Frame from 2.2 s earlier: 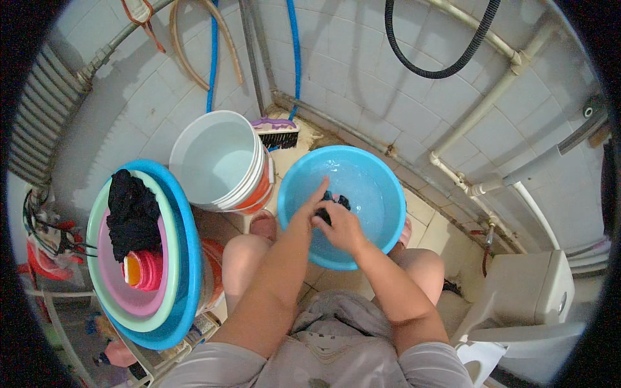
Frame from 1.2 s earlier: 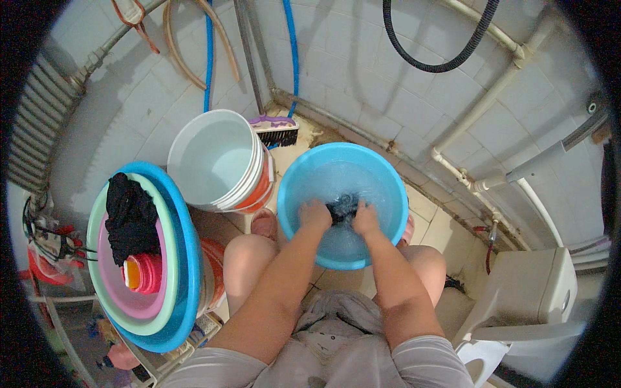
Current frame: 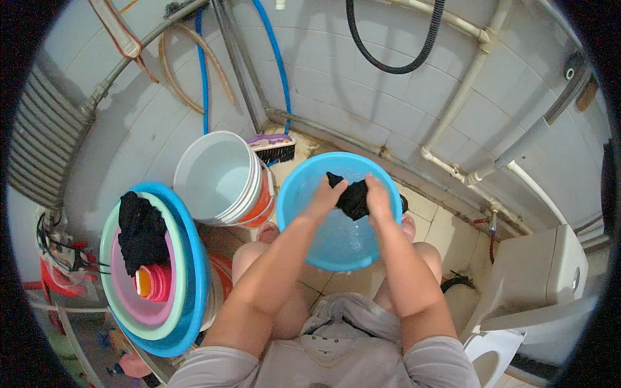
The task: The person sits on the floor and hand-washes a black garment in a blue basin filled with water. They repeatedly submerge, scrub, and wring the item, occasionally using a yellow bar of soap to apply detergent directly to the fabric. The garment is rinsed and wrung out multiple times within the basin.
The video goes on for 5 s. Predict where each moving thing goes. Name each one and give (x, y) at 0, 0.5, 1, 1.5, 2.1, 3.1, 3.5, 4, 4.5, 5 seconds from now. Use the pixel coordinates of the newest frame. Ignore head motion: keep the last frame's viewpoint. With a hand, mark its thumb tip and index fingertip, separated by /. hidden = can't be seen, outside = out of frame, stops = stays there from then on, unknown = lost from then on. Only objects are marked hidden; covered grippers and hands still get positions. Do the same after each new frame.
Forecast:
black garment with gray lining: (352, 198) (351, 186) (341, 184) (321, 185) (331, 171) (337, 183) (334, 202) (339, 213) (321, 212) (336, 210)
left hand: (344, 182)/(337, 178) (318, 175)/(320, 168) (309, 163)/(315, 158) (308, 158)/(310, 154) (289, 155)/(291, 149) (317, 152)/(325, 159) (324, 208)/(320, 188) (331, 207)/(325, 202) (332, 183)/(344, 190) (320, 212)/(321, 200)
right hand: (368, 176)/(361, 181) (368, 188)/(368, 176) (372, 177)/(373, 178) (334, 210)/(339, 176) (376, 166)/(374, 159) (364, 171)/(370, 163) (338, 219)/(352, 189) (349, 218)/(344, 204) (327, 210)/(327, 193) (351, 222)/(347, 202)

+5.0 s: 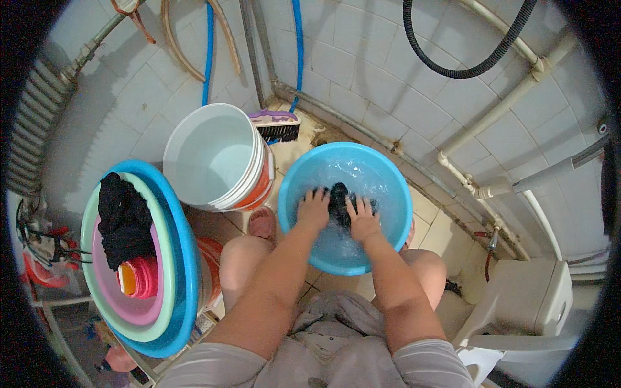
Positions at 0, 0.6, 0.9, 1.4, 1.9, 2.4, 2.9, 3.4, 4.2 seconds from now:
black garment with gray lining: (340, 204) (339, 205) (346, 209) (335, 205) (335, 215) (347, 201) (355, 194) (358, 191) (366, 188)
left hand: (323, 204)/(324, 190) (341, 162)/(347, 173) (345, 171)/(356, 181) (323, 218)/(317, 201) (325, 164)/(341, 177) (337, 162)/(346, 178) (342, 162)/(347, 166) (350, 163)/(364, 170) (346, 171)/(359, 184)
right hand: (355, 218)/(353, 197) (332, 215)/(333, 206) (357, 178)/(353, 187) (350, 227)/(355, 201) (332, 238)/(333, 210) (344, 195)/(342, 194) (371, 171)/(358, 176) (366, 182)/(369, 165) (364, 181)/(363, 176)

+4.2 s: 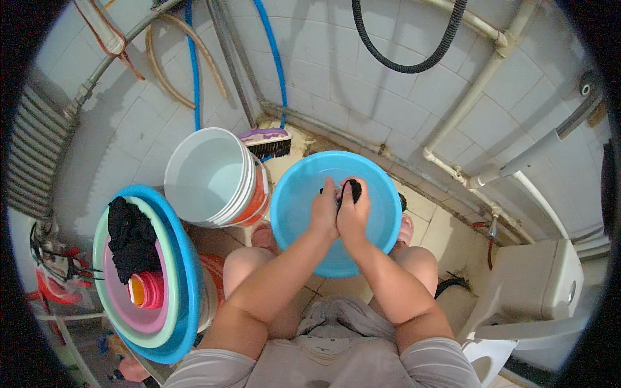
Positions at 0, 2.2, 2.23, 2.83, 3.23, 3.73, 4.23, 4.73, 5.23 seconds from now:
black garment with gray lining: (347, 192) (347, 219) (347, 219) (307, 188) (326, 177) (327, 181) (325, 191) (339, 179) (328, 213)
left hand: (327, 178)/(341, 189) (352, 197)/(349, 167) (351, 195)/(349, 168) (261, 136)/(271, 130) (260, 140)/(264, 140) (273, 137)/(290, 145) (295, 147)/(308, 157) (265, 164)/(267, 147) (301, 227)/(304, 214)
right hand: (343, 185)/(343, 181) (345, 185)/(348, 174) (345, 185)/(349, 173) (349, 216)/(348, 200) (393, 179)/(394, 161) (387, 189)/(381, 176) (353, 194)/(357, 189) (413, 170)/(413, 150) (371, 224)/(370, 214)

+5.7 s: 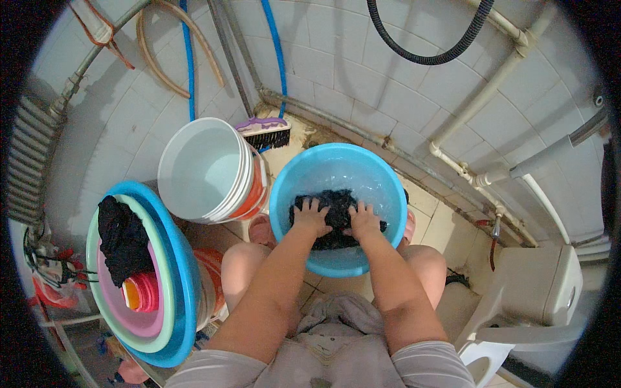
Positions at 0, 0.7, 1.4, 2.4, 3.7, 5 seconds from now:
black garment with gray lining: (336, 216) (336, 221) (355, 184) (348, 213) (337, 197) (333, 191)
left hand: (331, 227)/(327, 205) (326, 177)/(339, 181) (318, 170)/(314, 165) (346, 199)/(339, 189) (316, 159)/(320, 158) (296, 160)/(305, 155)
right hand: (347, 229)/(351, 205) (328, 186)/(336, 198) (399, 178)/(408, 156) (359, 190)/(355, 181) (353, 198)/(359, 177) (392, 164)/(385, 160)

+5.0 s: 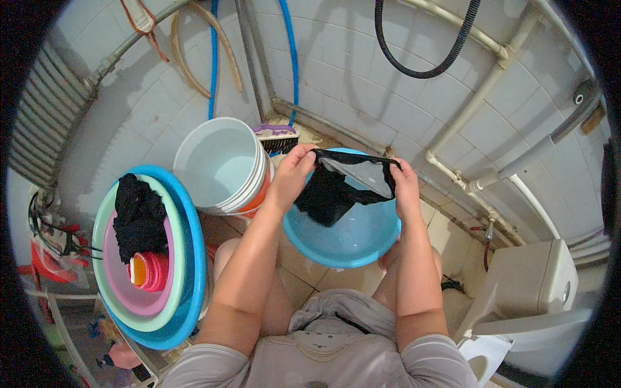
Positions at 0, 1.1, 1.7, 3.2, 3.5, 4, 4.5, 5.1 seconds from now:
black garment with gray lining: (340, 185) (357, 191) (352, 193) (354, 194) (352, 200) (320, 226) (331, 225) (343, 221)
yellow soap bar: (138, 270) (138, 270) (138, 270) (138, 270) (138, 270) (138, 269) (143, 261) (212, 227)
left hand: (311, 154)/(319, 151) (327, 174)/(331, 173) (344, 185)/(339, 174) (379, 237)/(380, 223) (351, 205)/(343, 202) (127, 260)/(123, 260) (148, 263)/(136, 258) (189, 229)/(192, 211)
right hand: (391, 166)/(386, 162) (405, 162)/(386, 163) (377, 173)/(362, 173) (340, 193)/(337, 181) (317, 197)/(316, 186) (304, 214)/(297, 200) (317, 210)/(314, 199) (327, 211)/(323, 203)

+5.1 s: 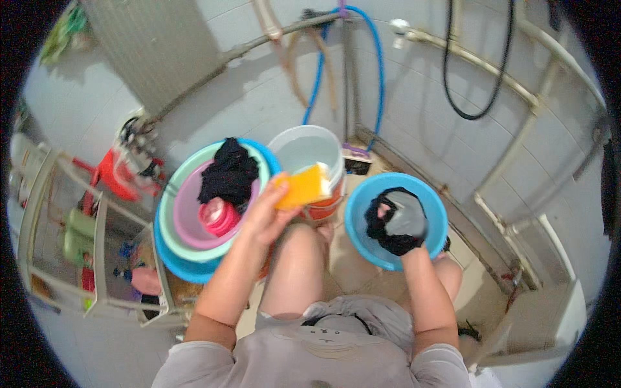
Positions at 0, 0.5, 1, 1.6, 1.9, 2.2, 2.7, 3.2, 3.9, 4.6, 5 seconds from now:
black garment with gray lining: (397, 220) (413, 220) (416, 212) (426, 225) (425, 226) (427, 225) (427, 228) (428, 225) (399, 223) (426, 199) (430, 190)
yellow soap bar: (302, 187) (423, 223) (430, 222) (434, 210) (435, 213) (439, 218) (443, 219) (441, 216) (418, 224) (427, 230) (413, 227)
left hand: (284, 183)/(288, 174) (417, 241)/(425, 205) (423, 235)/(435, 209) (406, 216)/(410, 189) (401, 209)/(409, 193) (404, 209)/(413, 194) (400, 212)/(401, 206) (399, 199)/(399, 192) (390, 192)/(391, 184) (429, 245)/(427, 207) (417, 241)/(411, 208)
right hand: (387, 208)/(385, 202) (421, 208)/(407, 199) (426, 207)/(411, 196) (422, 209)/(419, 195) (407, 218)/(414, 198) (415, 221)/(425, 201) (411, 230)/(424, 202) (415, 225)/(427, 196) (428, 212)/(407, 200) (437, 200)/(427, 193) (427, 194)/(442, 185)

